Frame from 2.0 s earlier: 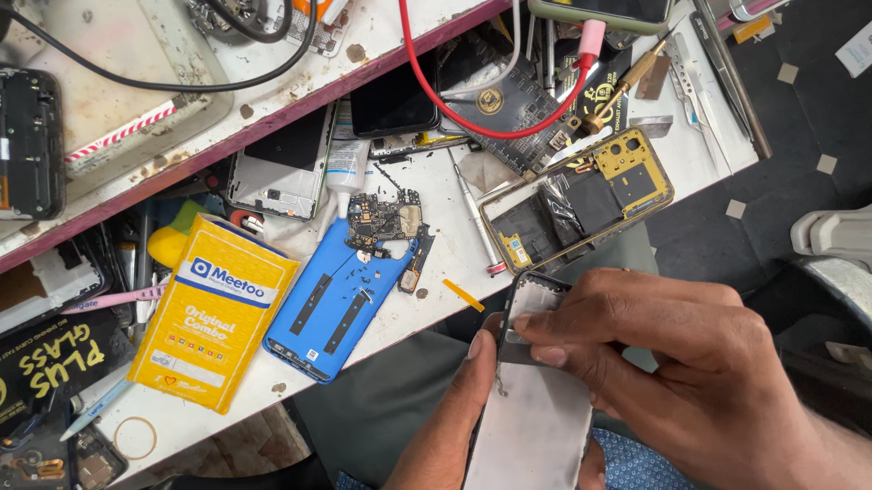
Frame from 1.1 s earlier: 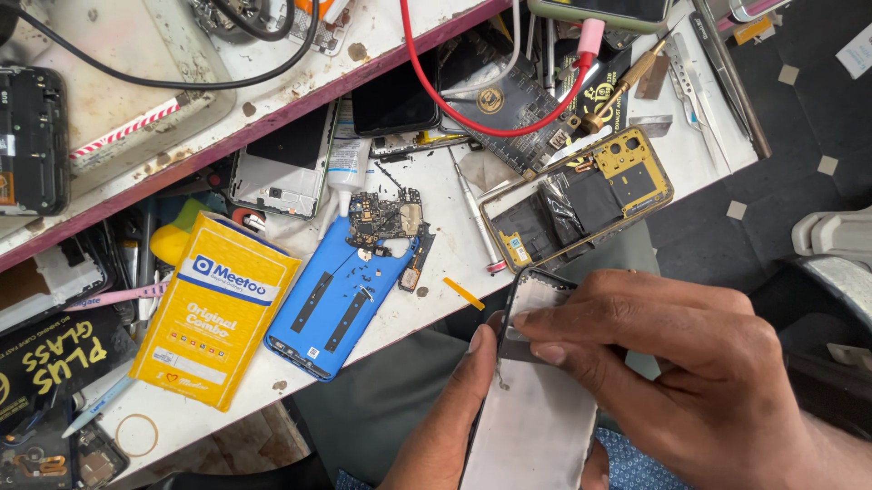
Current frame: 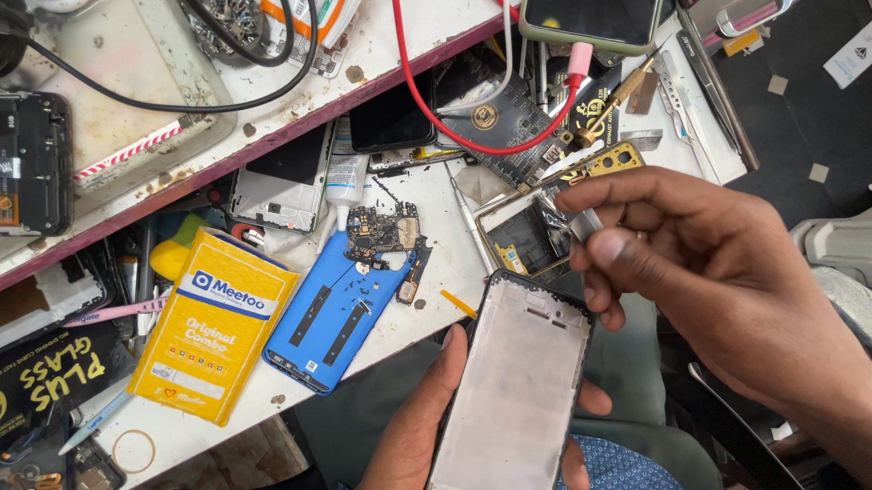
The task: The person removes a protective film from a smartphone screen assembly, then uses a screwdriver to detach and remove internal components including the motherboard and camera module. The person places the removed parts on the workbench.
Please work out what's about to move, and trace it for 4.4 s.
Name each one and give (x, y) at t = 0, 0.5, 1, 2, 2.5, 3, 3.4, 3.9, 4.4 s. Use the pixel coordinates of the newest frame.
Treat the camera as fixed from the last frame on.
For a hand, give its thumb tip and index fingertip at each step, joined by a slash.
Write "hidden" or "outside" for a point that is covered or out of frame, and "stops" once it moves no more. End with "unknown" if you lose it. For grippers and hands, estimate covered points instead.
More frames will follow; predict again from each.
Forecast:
silver phone midframe with black rim: (511, 403) (497, 387) (487, 382) (519, 414) (545, 431) (547, 418) (545, 417) (544, 420) (536, 421)
small metal razor blade: (586, 226) (750, 128) (840, 112) (707, 181) (624, 217) (631, 207) (544, 323) (544, 320) (524, 375)
left hand: (445, 324)/(564, 323) (441, 311)/(546, 313) (433, 309)/(534, 310) (440, 330)/(569, 324) (438, 331)/(559, 316) (452, 338)/(572, 336) (468, 348)/(576, 334) (466, 347)/(587, 345) (446, 342)/(515, 314)
right hand: (609, 242)/(572, 216) (697, 126)/(688, 137) (747, 82)/(754, 89) (642, 187)/(646, 166) (634, 235)/(616, 206) (636, 226)/(624, 207) (568, 331)/(570, 301) (571, 323)/(564, 292) (543, 373)/(547, 347)

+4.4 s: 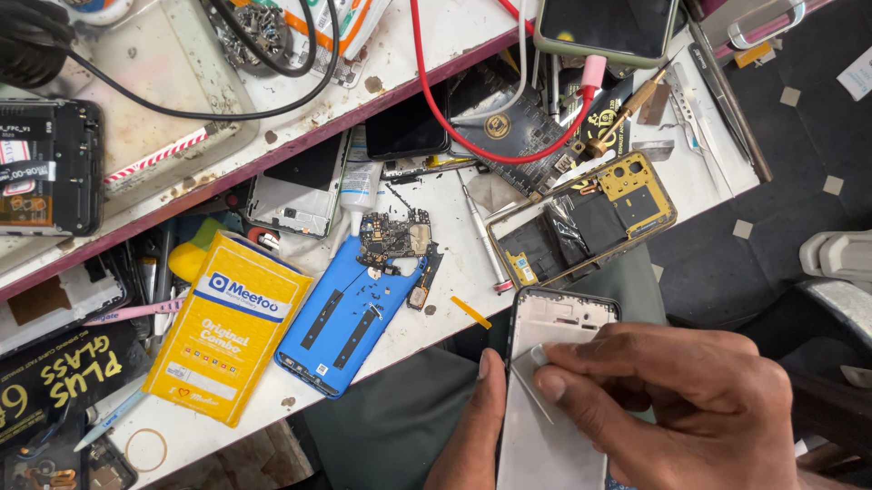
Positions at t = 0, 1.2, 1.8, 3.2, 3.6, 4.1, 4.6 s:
silver phone midframe with black rim: (545, 429) (538, 432) (537, 411) (552, 415) (545, 381) (535, 399) (536, 385)
small metal razor blade: (534, 381) (533, 372) (524, 327) hidden hidden hidden hidden
left hand: (455, 348)/(523, 321) (483, 357)/(572, 348) (471, 348)/(521, 323) (480, 368)/(571, 353) (476, 350)/(553, 334) (470, 343)/(535, 316) (465, 338)/(531, 311)
right hand: (553, 380)/(557, 353) (554, 368)/(553, 350) (546, 344)/(546, 311) (564, 337)/(561, 321) (532, 390)/(538, 358) (513, 383)/(523, 349) (529, 428)/(529, 387)

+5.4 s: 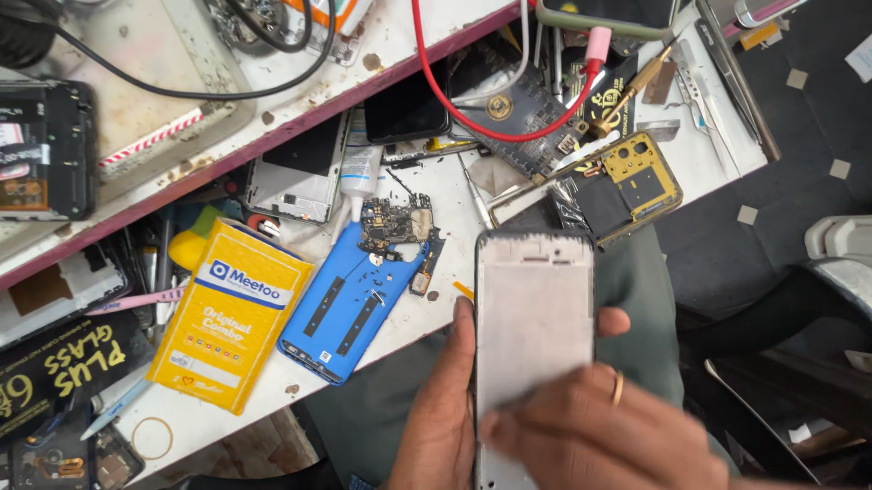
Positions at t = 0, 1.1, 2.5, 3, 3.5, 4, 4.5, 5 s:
silver phone midframe with black rim: (534, 365) (557, 389) (543, 399) (528, 395) (515, 390) (516, 375) (468, 389) (439, 373)
small metal razor blade: hidden (685, 213) (523, 321) (508, 318) hidden hidden hidden hidden
left hand: (439, 289)/(565, 268) (459, 299)/(613, 296) (465, 349)/(561, 329) (456, 350)/(552, 332) (447, 354)/(491, 324) (436, 359)/(496, 323) (377, 342)/(483, 298) (345, 339)/(446, 284)
right hand: (514, 446)/(501, 434) (704, 196)/(706, 177) (535, 342)/(537, 298) (508, 336)/(503, 293) (491, 375)/(467, 355) (476, 402)/(451, 394) (476, 454)/(447, 435) (472, 438)/(441, 441)

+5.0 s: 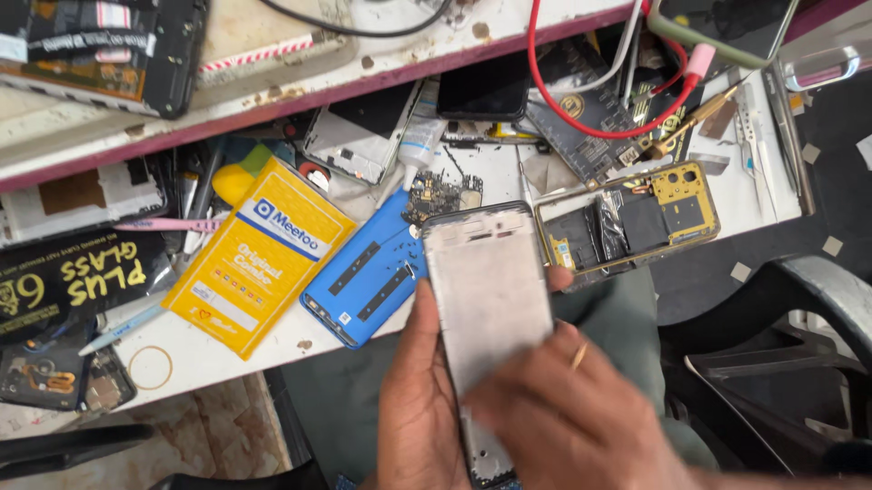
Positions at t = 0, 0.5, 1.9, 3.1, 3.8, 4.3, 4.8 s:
silver phone midframe with black rim: (497, 340) (481, 327) (531, 314) (583, 338) (580, 336) (570, 316) (571, 316)
left hand: (413, 291)/(516, 260) (397, 279)/(503, 249) (463, 241)/(558, 242) (550, 250)/(624, 286) (543, 248)/(616, 284) (508, 238)/(601, 250) (489, 250)/(600, 238)
right hand: (514, 410)/(493, 403) (507, 443)/(489, 418) (535, 487)/(502, 443) outside/(557, 455) outside/(539, 453) outside/(547, 441) (558, 419)/(576, 395)

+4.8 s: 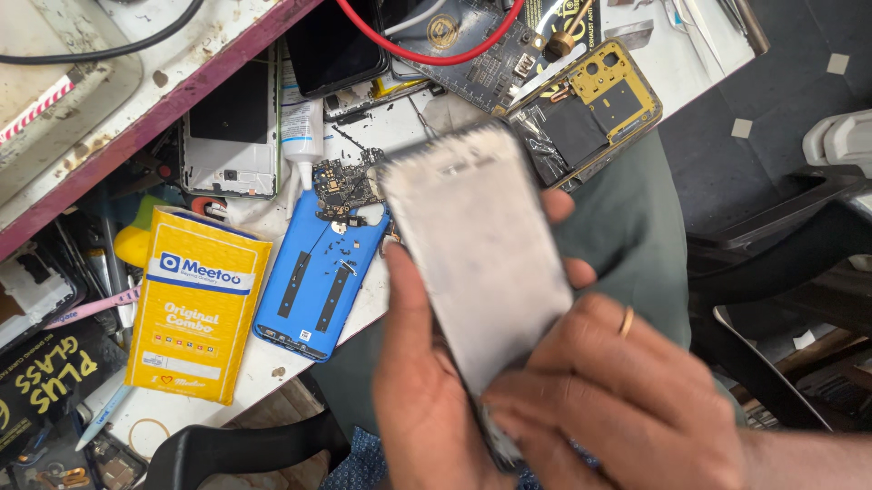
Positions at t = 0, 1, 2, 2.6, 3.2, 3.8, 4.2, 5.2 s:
silver phone midframe with black rim: (488, 286) (580, 373) (645, 394) (501, 390) (421, 377) (384, 363) (363, 319) (506, 410)
small metal razor blade: hidden (615, 202) (637, 159) (494, 178) (425, 278) hidden hidden (612, 91)
left hand: (369, 244)/(501, 180) (492, 328)/(575, 298) (494, 325)/(683, 292) (390, 325)/(516, 271) (317, 326)/(425, 266) (254, 313)/(383, 246) (216, 307)/(340, 220) (480, 400)/(556, 320)
right hand: (501, 405)/(507, 378) (583, 236)/(608, 224) (658, 140)/(630, 131) (544, 170)/(537, 192) (439, 259)/(465, 248) (504, 251)/(523, 259) (516, 326)/(520, 323) (645, 99)/(586, 79)

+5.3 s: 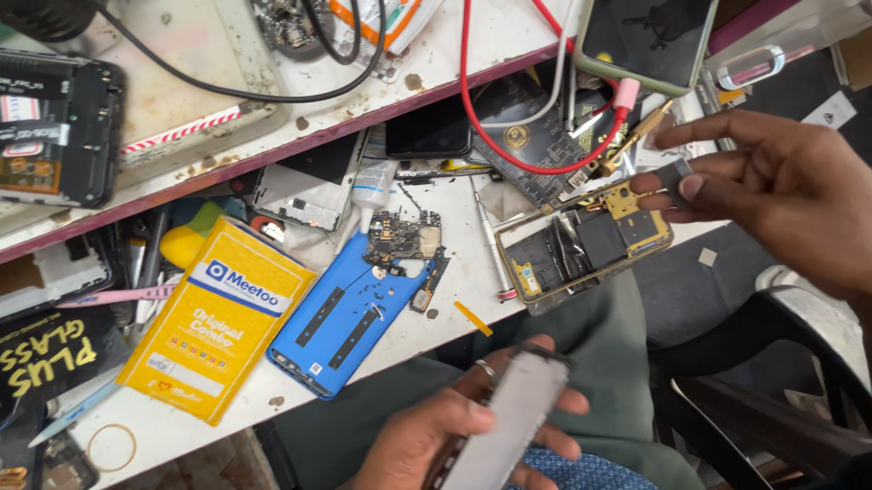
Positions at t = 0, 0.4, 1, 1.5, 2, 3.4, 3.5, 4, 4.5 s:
silver phone midframe with black rim: (499, 436) (453, 408) (398, 401) (277, 418) (296, 438) (365, 322) (371, 322) (399, 356) (414, 360)
small metal razor blade: (676, 181) (696, 201) (684, 205) (671, 208) stops
black phone motherboard: (405, 240) (405, 240) (405, 240) (405, 240) (405, 240) (392, 209) (381, 237) (395, 273) (391, 292)
left hand: (477, 413)/(549, 350) (387, 320)/(490, 309) (303, 307)/(420, 292) (118, 337)/(302, 289) (208, 352)/(292, 319) (317, 292)/(329, 269) (325, 298)/(333, 270) (370, 335)/(372, 285) (405, 358)/(397, 294)
right hand: (698, 181)/(668, 144) (713, 200)/(710, 197) (648, 214)/(633, 197) (503, 336)/(495, 309) (436, 246)/(447, 220) (450, 254)/(441, 218) (441, 273)/(432, 242) (443, 242)/(425, 222) (438, 253)/(416, 239)

